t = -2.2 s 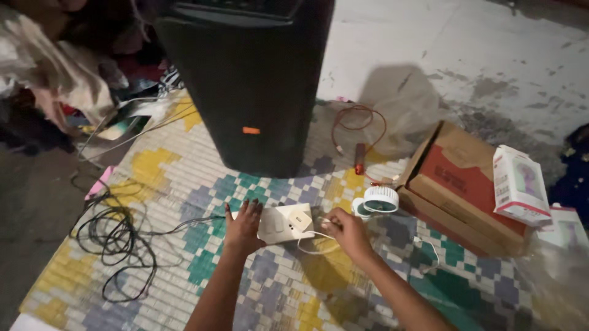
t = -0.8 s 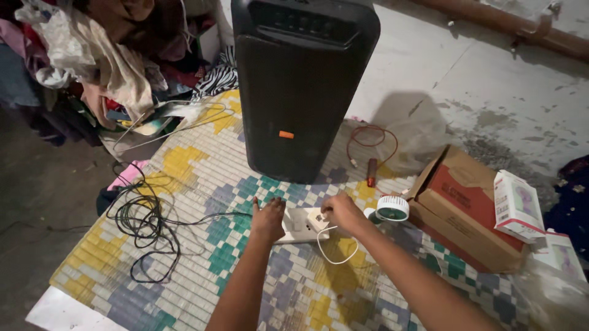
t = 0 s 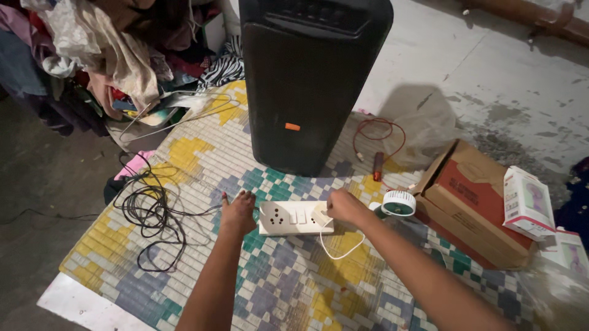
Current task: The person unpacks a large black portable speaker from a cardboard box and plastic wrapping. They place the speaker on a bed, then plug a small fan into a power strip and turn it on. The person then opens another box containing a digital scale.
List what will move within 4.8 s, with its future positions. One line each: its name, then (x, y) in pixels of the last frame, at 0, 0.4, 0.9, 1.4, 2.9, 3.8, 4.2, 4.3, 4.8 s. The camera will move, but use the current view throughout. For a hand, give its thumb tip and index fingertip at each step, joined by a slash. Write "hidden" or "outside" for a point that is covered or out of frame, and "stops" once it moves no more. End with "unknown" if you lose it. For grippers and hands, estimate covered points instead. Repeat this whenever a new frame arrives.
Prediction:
small white and green fan: (394, 205) (394, 205) (394, 205) (394, 205) (394, 205) (375, 200) (371, 210) (376, 210) (363, 167)
white USB charging cable: (335, 257) (321, 254) (340, 262) (332, 260) (292, 261) (356, 244) (353, 266) (357, 265) (374, 255)
left hand: (248, 219)/(252, 195) (254, 214)/(257, 190) (280, 245)/(281, 216) (299, 245)/(306, 218) (259, 220)/(264, 202) (367, 222)/(359, 204) (366, 222)/(361, 208) (371, 216)/(367, 204) (365, 193)/(363, 186)
right hand: (331, 211)/(330, 207) (324, 206)/(324, 203) (337, 223)/(338, 202) (339, 216)/(340, 208) (312, 203)/(314, 200) (403, 232)/(406, 231) (405, 239)/(405, 237) (408, 239)/(407, 238) (422, 216)/(417, 211)

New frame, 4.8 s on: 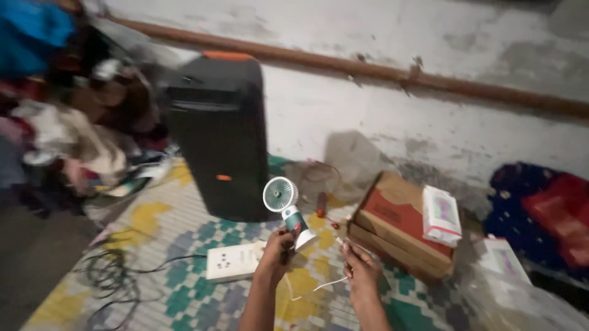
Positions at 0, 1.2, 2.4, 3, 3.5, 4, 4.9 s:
small white and green fan: (288, 211) (210, 221) (220, 221) (224, 238) (213, 241) (210, 240) (212, 234)
white USB charging cable: (308, 293) (206, 287) (305, 279) (297, 294) (276, 293) (264, 259) (259, 290)
left hand: (295, 235)/(294, 229) (207, 269)/(228, 220) (223, 252)/(228, 221) (226, 264)/(224, 239) (221, 270)/(218, 247) (217, 271)/(211, 246) (220, 264)/(219, 239)
right hand: (345, 249)/(343, 245) (264, 218)/(261, 211) (362, 254)/(362, 257) (338, 268)/(335, 268) (284, 255)/(290, 251) (273, 257)/(278, 253) (279, 257)/(279, 255)

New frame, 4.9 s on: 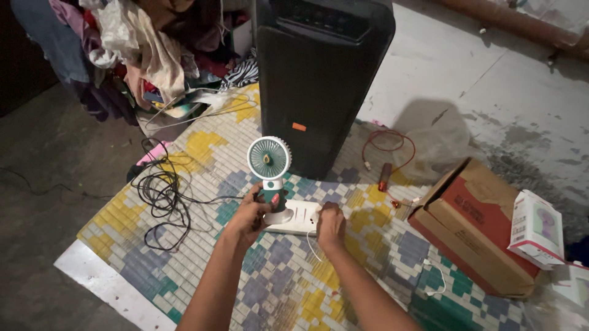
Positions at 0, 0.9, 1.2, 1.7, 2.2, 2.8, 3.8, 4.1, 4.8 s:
small white and green fan: (271, 178) (270, 180) (271, 181) (286, 181) (305, 192) (271, 196) (260, 196) (272, 194) (271, 209)
white USB charging cable: (313, 248) (315, 233) (320, 215) (362, 227) (361, 213) stops
short white USB cable: (441, 275) (441, 275) (441, 275) (432, 266) (423, 258) (352, 211) (321, 207) (330, 226) (307, 229)
left hand: (272, 211)/(273, 184) (271, 214)/(268, 186) (273, 214)/(270, 185) (286, 215)/(286, 184) (302, 224)/(301, 195) (273, 229)/(269, 197) (263, 228)/(261, 199) (270, 228)/(270, 201) (271, 235)/(275, 216)
right hand: (324, 212)/(324, 210) (325, 209)/(328, 210) (326, 207)/(328, 206) (365, 195)/(372, 200) (414, 260)/(415, 250) (340, 211)/(338, 204) (328, 204)/(324, 200) (336, 229)/(329, 220) (315, 224)/(311, 214)

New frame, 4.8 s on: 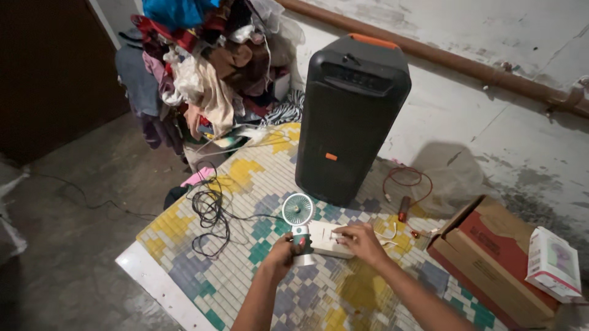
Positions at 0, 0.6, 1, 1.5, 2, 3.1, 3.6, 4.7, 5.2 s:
small white and green fan: (300, 227) (310, 233) (314, 232) (314, 229) (320, 225) (320, 229) (325, 226) (319, 237) (324, 226)
short white USB cable: (339, 236) (327, 236) (330, 235) (332, 234) (334, 230) (352, 234) hidden (350, 232) (363, 226)
left hand: (298, 250)/(303, 234) (312, 257)/(314, 237) (313, 256)/(315, 238) (310, 256)/(311, 236) (318, 244)/(317, 232) (316, 250)/(321, 237) (323, 249)/(327, 234) (330, 255)/(325, 239) (327, 246)/(327, 234)
right hand: (340, 242)/(337, 233) (327, 237)/(329, 240) (329, 237)/(329, 240) (329, 239)/(329, 240) (331, 238)/(331, 238) (356, 234)/(357, 228) (330, 260)/(338, 253) (345, 255)/(349, 240) (345, 235)/(348, 234)

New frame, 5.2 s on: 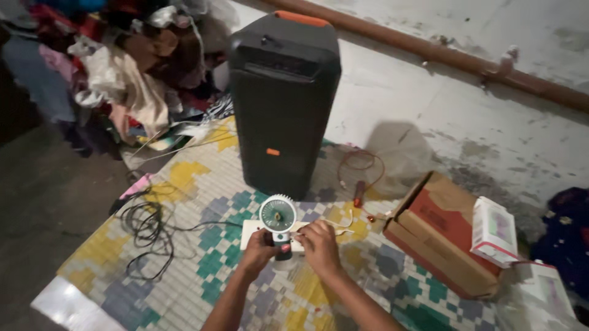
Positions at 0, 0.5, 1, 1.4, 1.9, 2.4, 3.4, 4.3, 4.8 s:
small white and green fan: (280, 230) (282, 228) (272, 221) (268, 222) (279, 213) (281, 210) (291, 197) (271, 224) (270, 229)
short white USB cable: (299, 234) (298, 235) hidden hidden hidden hidden hidden (287, 229) (286, 235)
left hand: (285, 250)/(284, 238) (285, 246)/(281, 235) (276, 238)/(274, 226) (280, 236)/(276, 228) (285, 227)/(283, 219) (291, 223)/(285, 214) (295, 212)/(292, 202) (272, 243)/(275, 237) (272, 238)/(271, 238)
right hand: (298, 238)/(301, 237) (295, 235)/(297, 236) (330, 217)/(332, 211) (323, 229)/(327, 223) (346, 212)/(351, 210) (467, 154)/(460, 147) (307, 205)/(303, 188) (287, 227)/(291, 229) (284, 233)/(286, 231)

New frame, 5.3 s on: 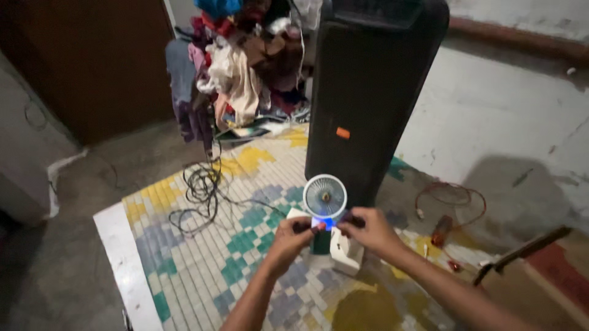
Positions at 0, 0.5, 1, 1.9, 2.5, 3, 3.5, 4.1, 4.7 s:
short white USB cable: (341, 232) (338, 231) (339, 230) (337, 223) (337, 222) (338, 225) (337, 224) (343, 223) (351, 224)
right hand: (340, 225)/(343, 226) (339, 224)/(342, 225) (341, 221)/(343, 221) (345, 221)/(340, 217) (345, 222)/(341, 218) (345, 224)/(341, 220) (346, 222)/(342, 219) (352, 224)/(348, 221) (358, 224)/(354, 219)

